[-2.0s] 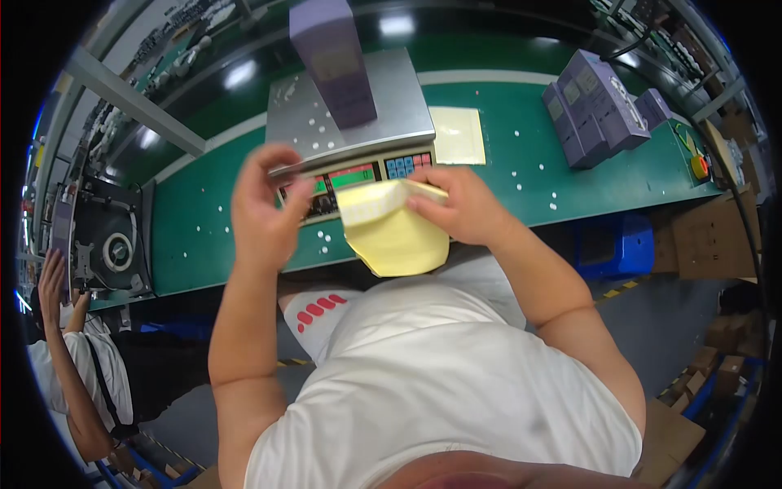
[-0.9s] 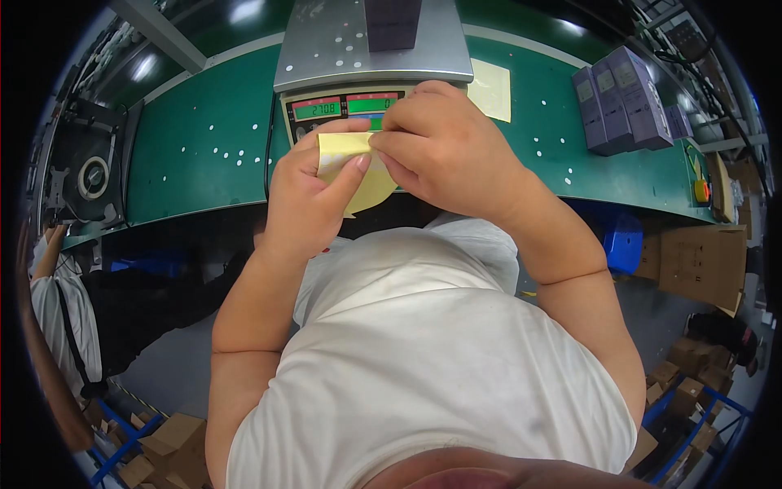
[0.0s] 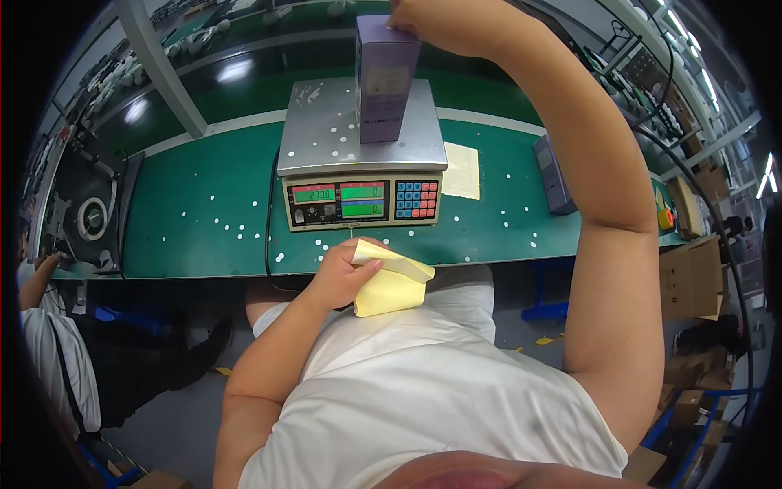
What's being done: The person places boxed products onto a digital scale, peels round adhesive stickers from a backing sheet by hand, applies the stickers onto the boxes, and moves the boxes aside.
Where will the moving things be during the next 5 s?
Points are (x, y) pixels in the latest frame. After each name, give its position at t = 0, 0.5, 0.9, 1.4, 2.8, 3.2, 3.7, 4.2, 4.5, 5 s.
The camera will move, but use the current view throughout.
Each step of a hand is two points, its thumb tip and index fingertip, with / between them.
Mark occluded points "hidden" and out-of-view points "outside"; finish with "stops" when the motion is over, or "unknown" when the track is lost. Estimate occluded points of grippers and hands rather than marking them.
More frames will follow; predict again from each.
yellow sticker backing sheet: (391, 279) (391, 283) (389, 286) (395, 285) (394, 287) (298, 290) (207, 256) (325, 199) (357, 180) (373, 247)
purple product box: (385, 79) (385, 79) (434, 83) (615, 144) (619, 148) hidden hidden hidden hidden hidden
purple product box: hidden (188, 212) (188, 212) (188, 212) (188, 212) (188, 212) (175, 198) (335, 70) (363, 60) (385, 135)
left hand: (380, 264)/(389, 257) (379, 266)/(386, 258) (376, 265)/(380, 256) (379, 263)/(385, 258) (379, 266)/(386, 257) (265, 281)/(267, 267) (165, 260)/(169, 242) (266, 157)/(288, 138) (319, 125)/(339, 113) (350, 222)/(351, 208)
right hand: (415, 27)/(412, 28) (424, 55)/(416, 19) (429, 120)/(453, 53) (612, 139)/(623, 129) (596, 179)/(641, 186) (335, 234)/(310, 179) (177, 187)/(181, 168) (352, 86)/(359, 18) (375, 115)/(359, 55) (409, 103)/(422, 76)

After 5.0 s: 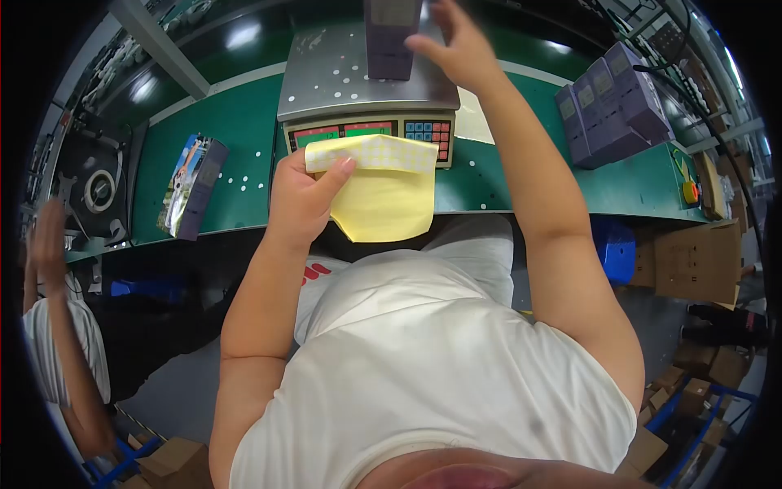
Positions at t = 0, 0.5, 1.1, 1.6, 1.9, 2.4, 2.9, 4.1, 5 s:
yellow sticker backing sheet: (379, 187) (380, 189) (341, 169) (339, 173) (358, 213) (364, 182) (361, 201) (377, 226) (388, 212)
left hand: (352, 161)/(355, 147) (356, 174)/(359, 138) (355, 176)/(357, 158) (354, 182)/(357, 165) (349, 199)/(347, 191) (313, 221)/(331, 195) (342, 198)/(344, 177) (357, 204)/(357, 199) (364, 228)/(361, 220)
right hand: (417, 40)/(431, 14) (389, 168)/(389, 155) (382, 166)/(380, 155) (384, 172)/(376, 156) (371, 181)/(352, 142) (411, 174)/(411, 153) (401, 211)/(384, 173) (413, 205)/(415, 196) (429, 6)/outside

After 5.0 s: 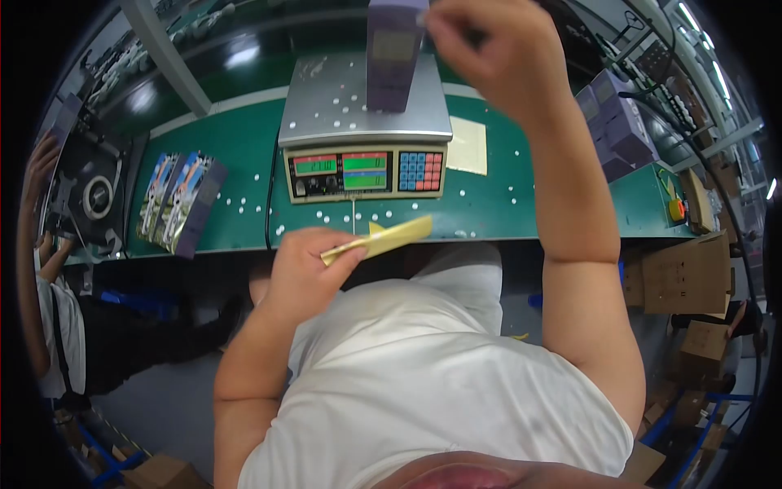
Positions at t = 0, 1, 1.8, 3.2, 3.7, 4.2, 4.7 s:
yellow sticker backing sheet: (385, 238) (396, 255) (427, 262) (240, 248) (202, 252) (156, 230) (175, 248)
purple product box: (395, 55) (396, 43) (636, 107) hidden hidden hidden hidden
purple product box: (194, 203) (194, 203) (194, 203) (194, 203) (223, 188) (213, 201) (204, 169)
purple product box: (160, 198) (160, 198) (160, 198) (160, 198) (160, 198) (182, 194) (162, 194)
purple product box: hidden hidden hidden (153, 200) (153, 200) (154, 182) (126, 218)
left hand: (362, 253)/(358, 245) (372, 268)/(370, 262) (404, 268)/(400, 264) (224, 270)/(222, 261) (170, 268)/(172, 250) (135, 203)/(145, 202) (142, 246)/(147, 238)
right hand: (431, 44)/(433, 34) (407, 29)/outside (624, 75)/(628, 70) (371, 192)/(354, 149) (216, 175)/(223, 142) (217, 207)/(230, 171) (202, 180)/(217, 118)

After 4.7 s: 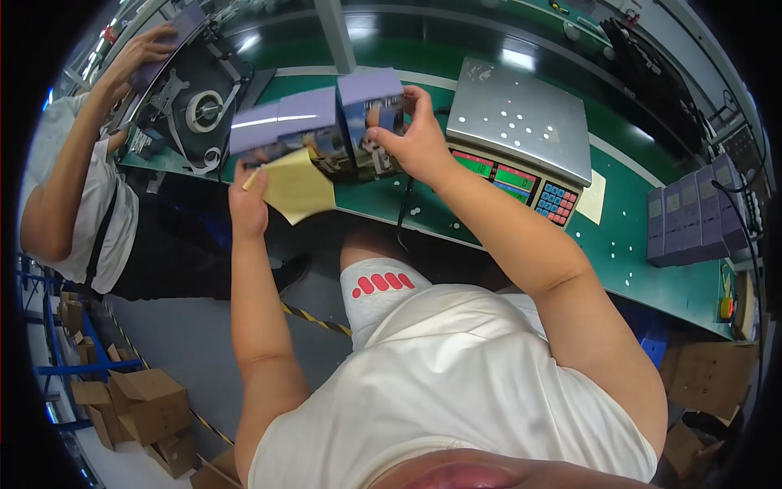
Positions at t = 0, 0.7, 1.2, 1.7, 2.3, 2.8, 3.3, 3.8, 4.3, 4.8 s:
yellow sticker backing sheet: (297, 186) (316, 181) (363, 195) (429, 217) (506, 218) (490, 248) (533, 249) (530, 219) (528, 221) (522, 232)
purple product box: (373, 122) (383, 133) (476, 115) (573, 110) (574, 98) stops
purple product box: (314, 127) (325, 119) (420, 98) (520, 92) (538, 79) stops
purple product box: (259, 134) (273, 122) (321, 122) stops
left hand: (261, 169)/(268, 165) (288, 158)/(291, 156) unknown
right hand: (368, 131)/(399, 82) (343, 123)/(352, 88) unknown

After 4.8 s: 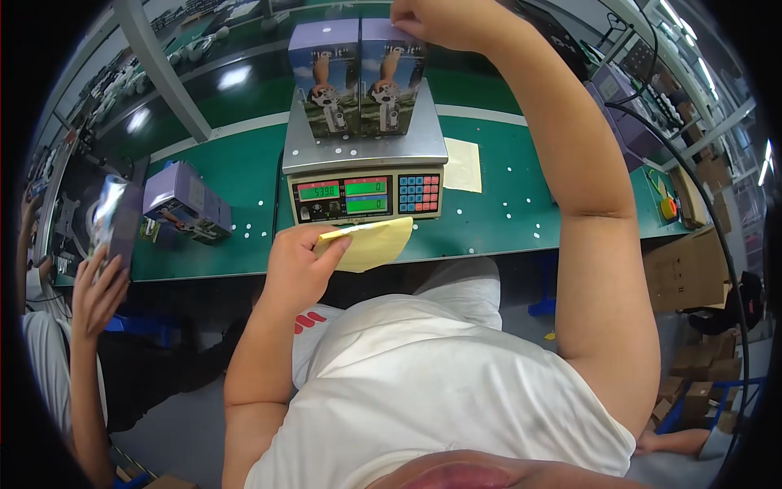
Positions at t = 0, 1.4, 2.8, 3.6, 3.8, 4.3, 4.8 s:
yellow sticker backing sheet: (371, 243) (507, 220) (514, 241) (540, 199) (494, 233) (151, 274) (158, 264)
purple product box: (391, 78) (551, 178) (547, 163) (548, 139) (552, 147) stops
purple product box: (326, 79) (326, 79) (326, 79) (534, 143) (528, 158) stops
purple product box: (187, 203) (187, 203) (187, 203) (187, 203) (187, 203) (187, 203) (166, 192)
left hand: (345, 241)/(342, 237) (492, 191)/(491, 183) (502, 210)/(499, 199) (523, 167)/(529, 167) (460, 207)/(475, 202) (120, 292)/(116, 276) (126, 254)/(136, 233)
right hand: (408, 23)/(399, 6) (571, 194)/(552, 177) (537, 204)/(550, 174) (550, 175)/(555, 154) (526, 184)/(532, 159) (174, 211)/(163, 147) (166, 114)/(168, 123)

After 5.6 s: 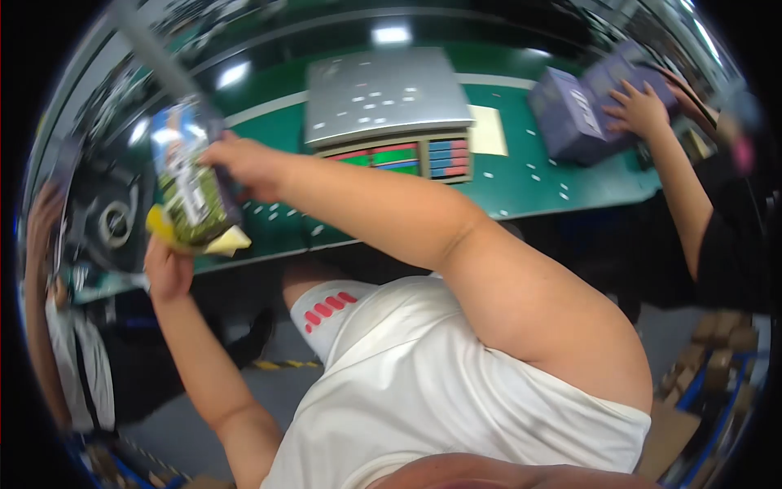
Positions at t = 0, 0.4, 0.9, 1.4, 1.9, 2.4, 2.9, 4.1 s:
yellow sticker backing sheet: (195, 238) (272, 86) (302, 117) (386, 97) (381, 162) (408, 189) (405, 204) (401, 192)
purple product box: (189, 174) (316, 39) (378, 60) (369, 34) (384, 97) stops
purple product box: (224, 177) (362, 5) (400, 7) (425, 40) (429, 71) stops
left hand: (164, 234)/(172, 213) (268, 76)/(276, 64) (275, 129)/(287, 104) (342, 79)/(343, 65) (329, 160)/(335, 145) (390, 186)/(388, 183) (411, 204)/(410, 199) (397, 194)/(409, 181)
right hand: (194, 160)/(193, 140) (366, 75)/outside (406, 67)/(431, 12) (409, 88)/(438, 44) (459, 114)/(459, 68) (432, 173)/(433, 157) (430, 187)/(424, 182) (427, 170)/(420, 165)

